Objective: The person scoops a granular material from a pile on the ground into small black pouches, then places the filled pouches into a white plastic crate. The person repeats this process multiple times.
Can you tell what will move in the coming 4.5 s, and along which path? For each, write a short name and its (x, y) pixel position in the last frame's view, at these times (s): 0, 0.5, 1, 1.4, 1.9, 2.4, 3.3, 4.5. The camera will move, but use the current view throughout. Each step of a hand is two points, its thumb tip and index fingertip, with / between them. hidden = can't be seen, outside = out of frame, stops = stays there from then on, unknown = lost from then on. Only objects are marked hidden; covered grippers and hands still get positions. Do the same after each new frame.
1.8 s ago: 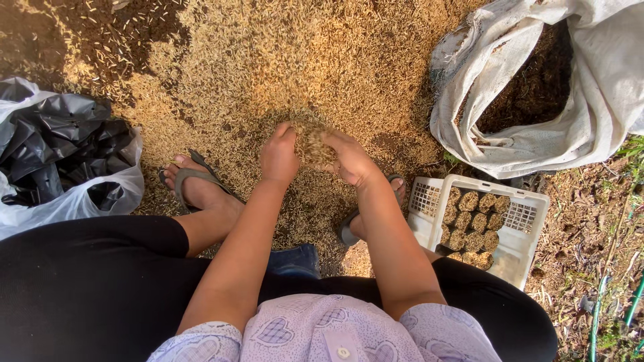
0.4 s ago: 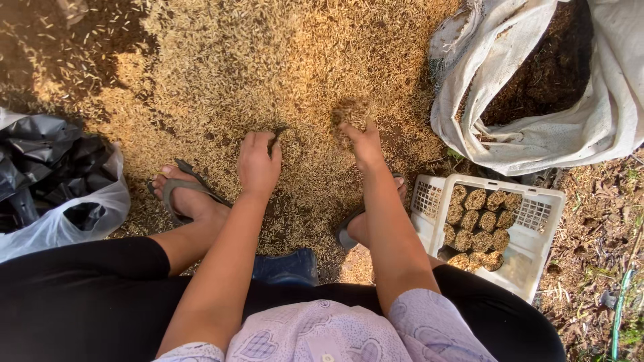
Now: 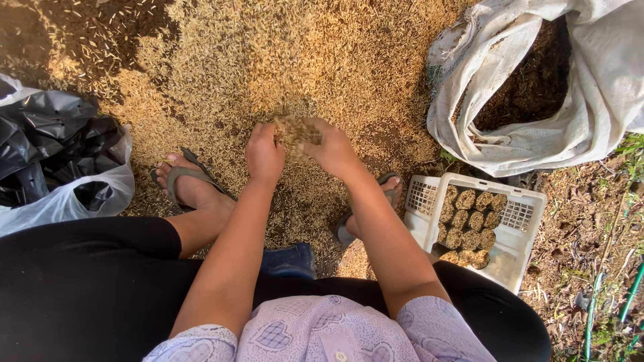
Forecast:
small black plastic pouch: (289, 139) (292, 140) (297, 135) stops
left hand: (278, 140)/(276, 130) (285, 135)/(279, 129) (284, 127)/(281, 129) (286, 130)/(279, 124) (292, 130)/(290, 129) (286, 129)/(278, 124) (285, 113)/(285, 108) (286, 128)/(278, 117)
right hand: (301, 145)/(306, 121) (306, 155)/(299, 144) (303, 141)/(311, 134) (300, 142)/(308, 123) (296, 142)/(295, 130) (303, 134)/(316, 120) (300, 140)/(311, 137) (333, 124)/(345, 109)

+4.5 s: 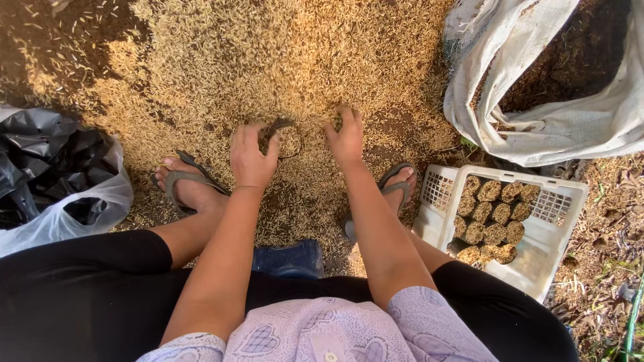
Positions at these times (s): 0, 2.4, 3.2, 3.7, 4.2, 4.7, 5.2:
small black plastic pouch: (284, 139) (560, 180) (458, 231) (495, 238) hidden hidden hidden
small black plastic pouch: hidden hidden hidden hidden hidden outside (60, 216)
left hand: (273, 136)/(264, 124) (286, 104)/(287, 106) (273, 150)/(267, 141) (248, 148)/(252, 146) (20, 219)/outside outside outside
right hand: (325, 122)/(337, 105) (581, 183)/(587, 181) (442, 228)/(441, 233) (484, 224)/(475, 231) (380, 250)/(395, 202) (382, 203)/(391, 162) (336, 272)/(339, 224)

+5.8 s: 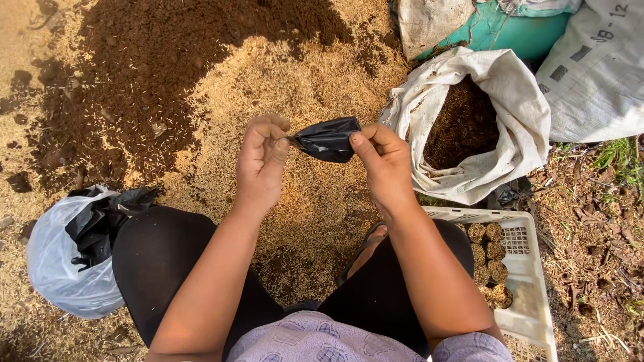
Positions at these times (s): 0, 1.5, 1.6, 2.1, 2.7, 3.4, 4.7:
small black plastic pouch: (327, 140) (317, 139) (321, 142) (325, 140) (319, 152) (316, 152) (324, 147)
right hand: (356, 137)/(352, 139) (313, 175)/(319, 169) (308, 183)/(316, 165) (320, 164)/(320, 158) (305, 187)/(313, 177) (322, 163)/(317, 153) (306, 174)/(309, 148)

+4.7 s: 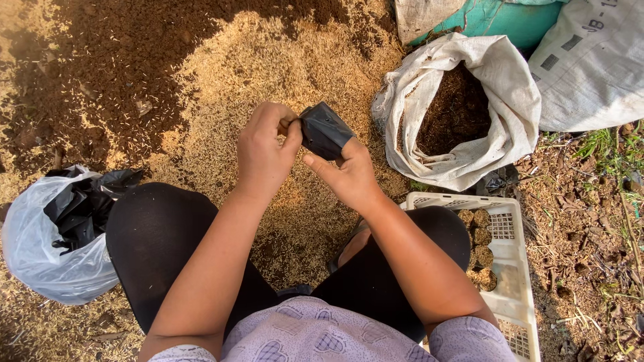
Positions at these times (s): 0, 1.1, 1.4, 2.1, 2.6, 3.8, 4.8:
small black plastic pouch: (326, 131) (312, 142) (288, 192) (280, 183) (281, 191) stops
left hand: (295, 123)/(290, 122) (288, 144)/(290, 148) (272, 191)/(276, 194) (285, 197)/(274, 177) (272, 187)/(269, 185) (277, 202)/(279, 189) (276, 190)/(277, 182)
right hand: (307, 159)/(310, 132) (304, 154)/(309, 142) (330, 150)/(329, 150) (342, 144)/(356, 139) (343, 164)/(353, 162) (286, 178)/(290, 181) (317, 189)/(333, 186)

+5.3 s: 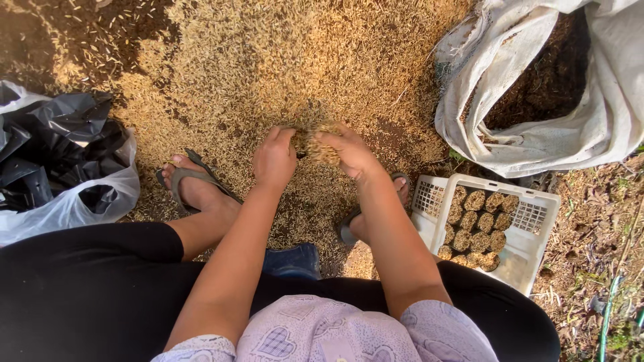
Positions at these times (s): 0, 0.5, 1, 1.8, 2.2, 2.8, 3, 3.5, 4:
small black plastic pouch: (300, 145) (295, 147) (293, 142) (294, 145) (292, 142) (293, 138) (296, 140) (291, 137) (293, 133)
left hand: (287, 144)/(292, 133) (286, 144)/(291, 130) (282, 138)/(281, 127) (281, 136)/(275, 138) (277, 136)/(271, 137) (283, 136)/(277, 130) (281, 133)/(282, 127) (278, 137)/(281, 131) (293, 129)/(284, 125)
right hand: (320, 135)/(319, 125) (305, 157)/(292, 140) (304, 147)/(310, 132) (335, 121)/(358, 106) (326, 123)/(353, 109) (341, 117)/(335, 120) (311, 121)/(300, 127) (291, 155)/(289, 148) (297, 146)/(300, 134)

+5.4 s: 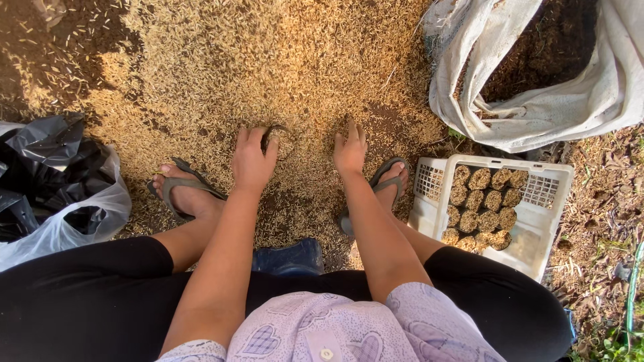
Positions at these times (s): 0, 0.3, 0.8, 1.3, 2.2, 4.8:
small black plastic pouch: (278, 142) (280, 140) (280, 141) (288, 135) (276, 130) (419, 224)
left hand: (275, 140)/(264, 131) (273, 140)/(266, 131) (270, 146)/(261, 132) (280, 129)/(265, 119) (267, 129)/(260, 114) unknown
right hand: (338, 134)/(349, 122) (336, 141)/(340, 133) (291, 147)/(286, 137) (294, 127)/(299, 130) (282, 132)/(279, 128) (414, 220)/(426, 229)

